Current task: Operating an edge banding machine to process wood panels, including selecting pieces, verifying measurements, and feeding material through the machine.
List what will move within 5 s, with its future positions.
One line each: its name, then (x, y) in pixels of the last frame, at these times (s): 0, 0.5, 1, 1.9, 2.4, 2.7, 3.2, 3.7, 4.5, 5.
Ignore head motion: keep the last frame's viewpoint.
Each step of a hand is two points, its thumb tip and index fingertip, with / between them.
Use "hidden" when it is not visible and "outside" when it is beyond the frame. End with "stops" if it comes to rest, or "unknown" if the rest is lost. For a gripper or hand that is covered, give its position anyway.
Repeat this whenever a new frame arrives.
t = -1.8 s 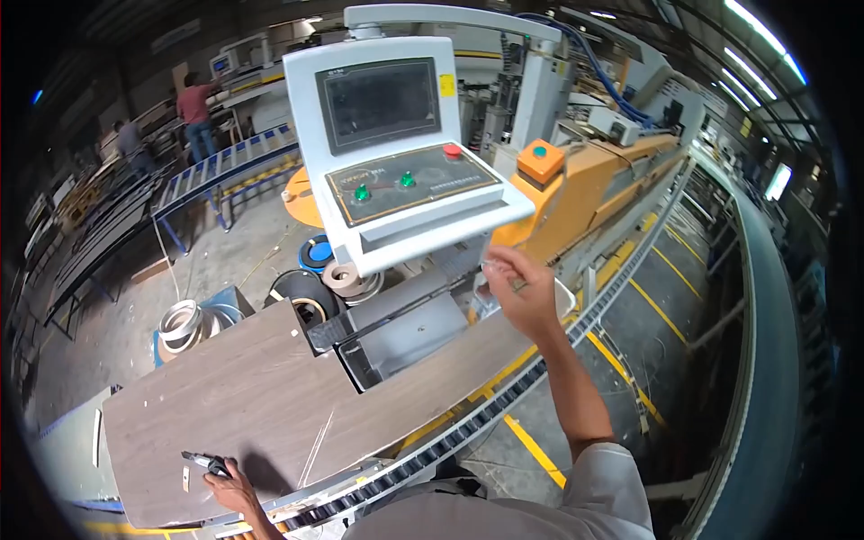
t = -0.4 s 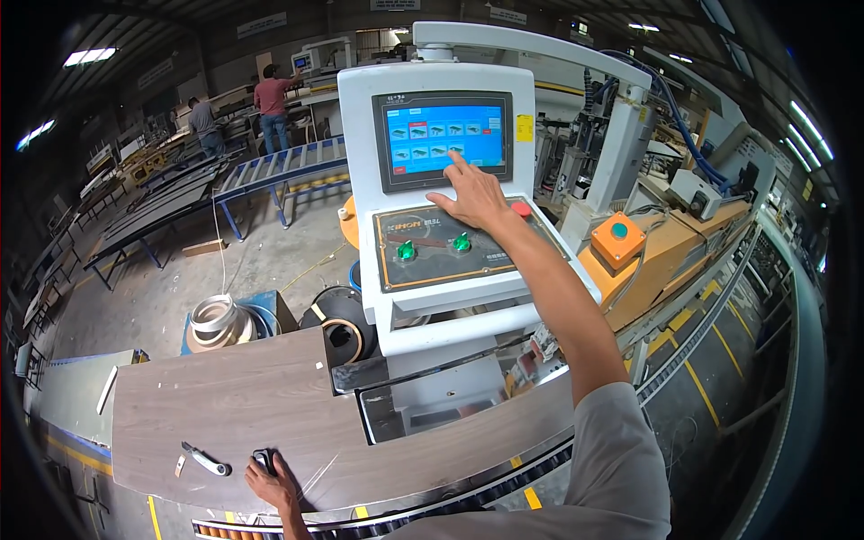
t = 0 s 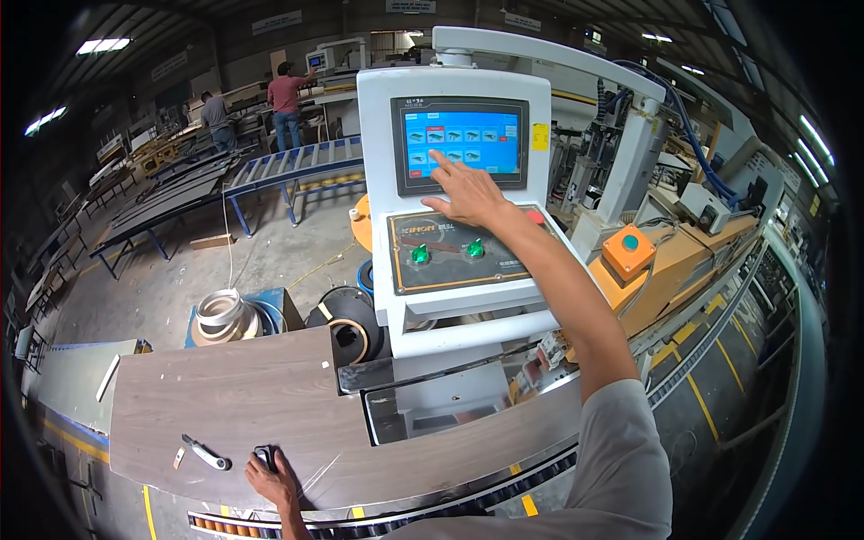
black handheld edge trimmer: (266, 458) (266, 456) (266, 456) (264, 457) (265, 457) (265, 457) (267, 457) (269, 456) outside outside
right hand: (428, 202)/(443, 178) (423, 200)/(442, 184) (437, 193)/(462, 185) (454, 181)/(481, 173) (466, 166)/(489, 163) (435, 178)/(456, 166) (399, 183)/(427, 166) (435, 136)/(442, 134) (279, 494)/(282, 484) (218, 456)/(219, 430)

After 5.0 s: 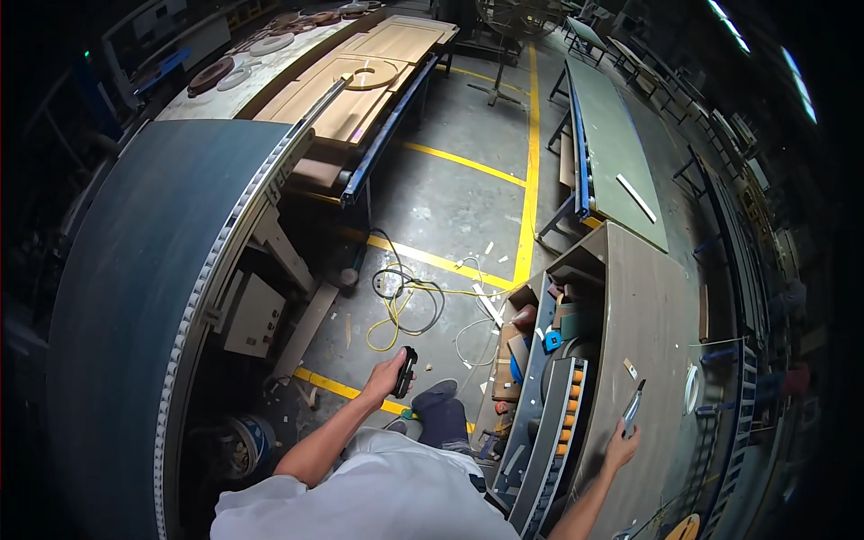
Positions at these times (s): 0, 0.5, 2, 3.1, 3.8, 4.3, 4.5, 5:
silver utility knife: (632, 409) (632, 403) (564, 151) (605, 218) (591, 173) (552, 202) (539, 212) (517, 325)
black handheld edge trimmer: (404, 373) (452, 266) (559, 143) (597, 213) (584, 163) (551, 179) (539, 189) (527, 307)
left hand: (403, 349)/(412, 364) (453, 244)/(459, 264) (564, 127)/(555, 143) (567, 132)/(555, 135) (595, 157)/(589, 169) (556, 180)/(550, 189) (552, 190)/(543, 197) (620, 260)/(635, 264)
right hand: (623, 420)/(638, 425) (625, 404)/(633, 416) (561, 143)/(559, 145) (599, 214)/(601, 221) (586, 166)/(587, 173) (553, 189)/(546, 193) (538, 198)/(532, 202) (519, 314)/(515, 316)

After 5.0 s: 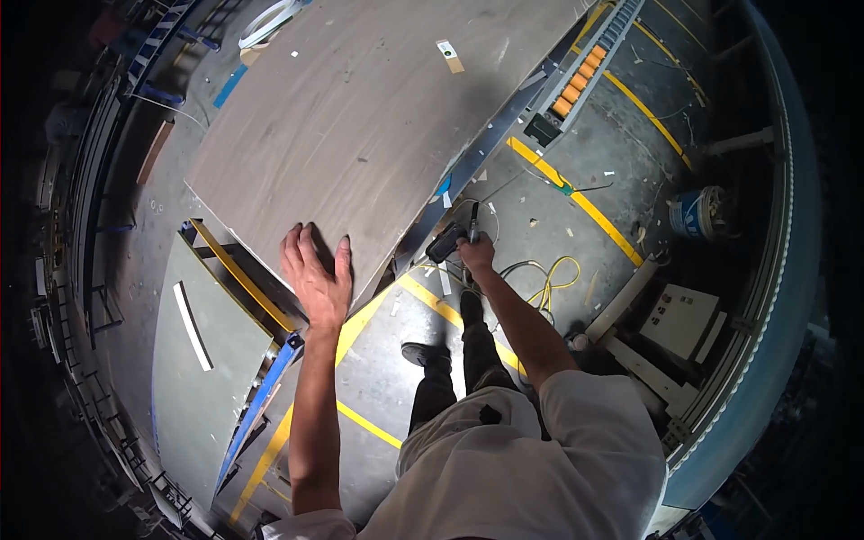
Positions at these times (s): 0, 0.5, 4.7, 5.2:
right hand: (461, 239)/(468, 239) (297, 197)/(300, 200) unknown

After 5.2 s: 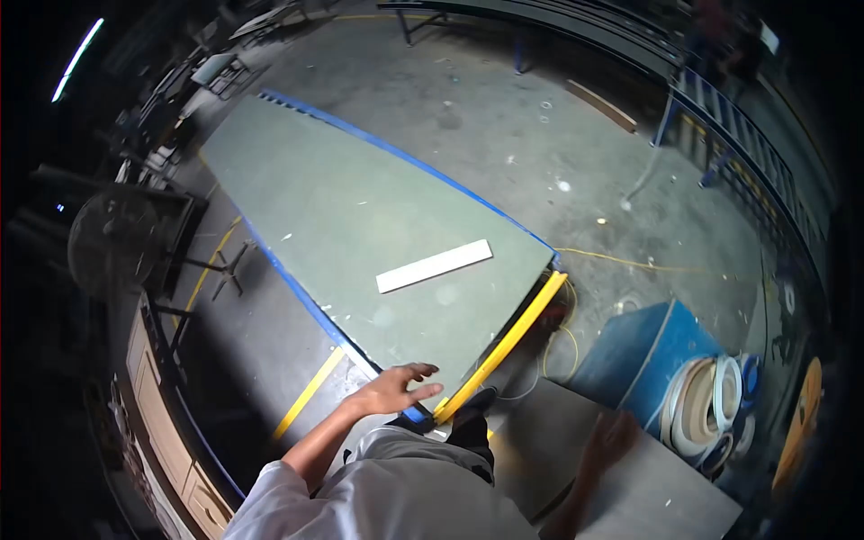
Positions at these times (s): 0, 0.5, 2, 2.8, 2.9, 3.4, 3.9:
left hand: (438, 387)/(434, 371) (407, 446)/(419, 455) (242, 398)/(250, 407) (188, 300)/(194, 306) (185, 295)/(190, 301) (201, 258)/(207, 264) (213, 233)/(219, 232)
right hand: (604, 417)/(626, 412) (535, 376)/(553, 368) (296, 298)/(306, 299) (214, 233)/(222, 230) (215, 223)/(222, 221) (215, 170)/(218, 170) (177, 197)/(180, 198)

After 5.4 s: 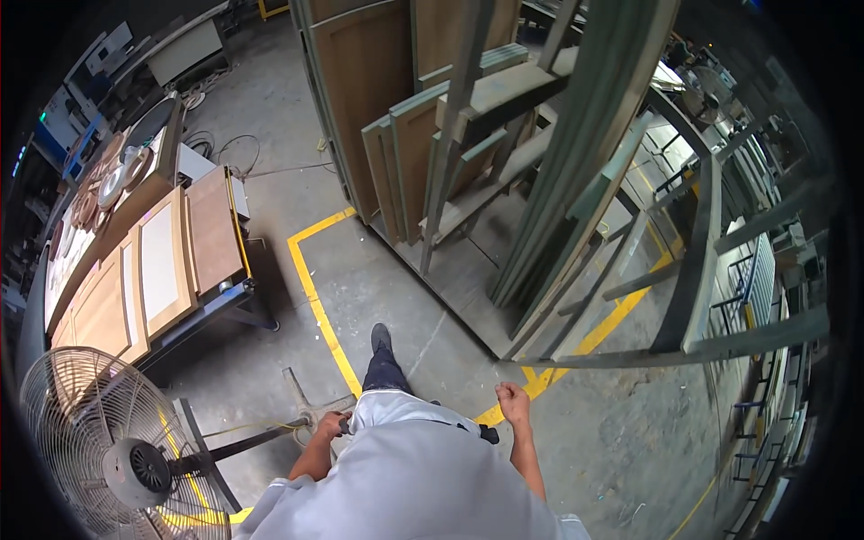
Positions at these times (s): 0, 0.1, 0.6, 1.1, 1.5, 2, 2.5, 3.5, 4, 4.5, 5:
left hand: (350, 412)/(345, 421) (350, 392)/(346, 400) (339, 247)/(336, 258) (399, 128)/(387, 113) (401, 137)/(407, 115) (398, 139)/(404, 117) (399, 137)/(405, 116) (398, 137)/(405, 117) (399, 138)/(405, 118) (384, 150)/(380, 120) (373, 158)/(373, 155)
right hand: (495, 387)/(500, 384) (487, 380)/(492, 379) (477, 348)/(480, 349) (485, 328)/(488, 332) (440, 298)/(441, 300) (415, 282)/(421, 291) (414, 281)/(421, 290) (413, 281)/(420, 290) (414, 283)/(421, 292) (419, 282)/(425, 290) (415, 250)/(425, 256)

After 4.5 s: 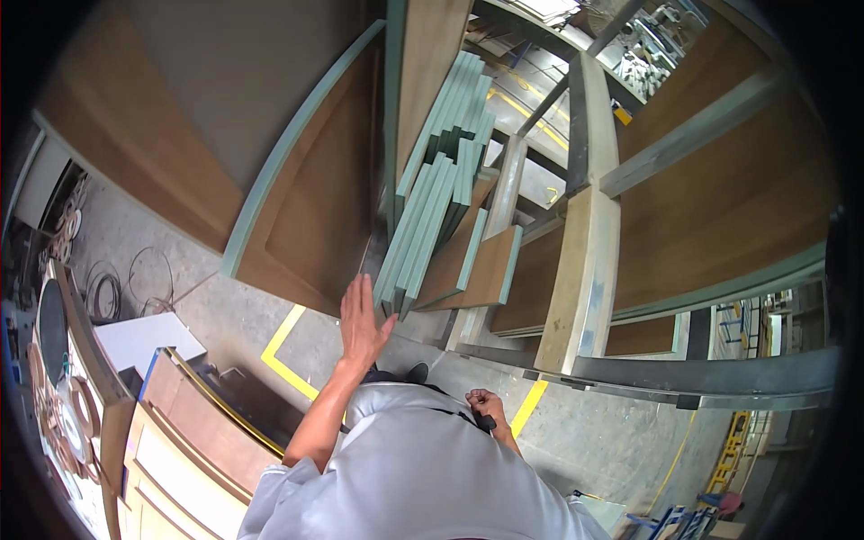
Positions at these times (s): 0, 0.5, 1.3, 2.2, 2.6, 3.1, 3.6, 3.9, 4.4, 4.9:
small wood panel with green edges: (490, 270) (490, 270) (490, 270) (482, 265) (480, 262) (470, 272) (455, 327) (445, 340) (448, 350) (461, 348)
small wood panel with green edges: (456, 261) (456, 261) (456, 261) (456, 261) (456, 261) (456, 261) (456, 261) (456, 261) (458, 268) (431, 273)
left hand: (394, 317)/(370, 281) (378, 321)/(369, 311) (375, 320)/(366, 316) (368, 315)/(359, 311) (365, 313)/(355, 309) (366, 315)/(354, 311) (365, 341)/(344, 340) (409, 318)/(396, 325) (476, 261)/(444, 245) (438, 276)/(427, 272)
right hand: (467, 396)/(470, 394) (459, 381)/(464, 375) (453, 335)/(479, 323) (455, 288)/(471, 283) (438, 282)/(465, 273) (439, 284)/(459, 283) (419, 351)/(436, 345) (405, 364)/(422, 358) (412, 372)/(425, 371) (436, 361)/(446, 359)

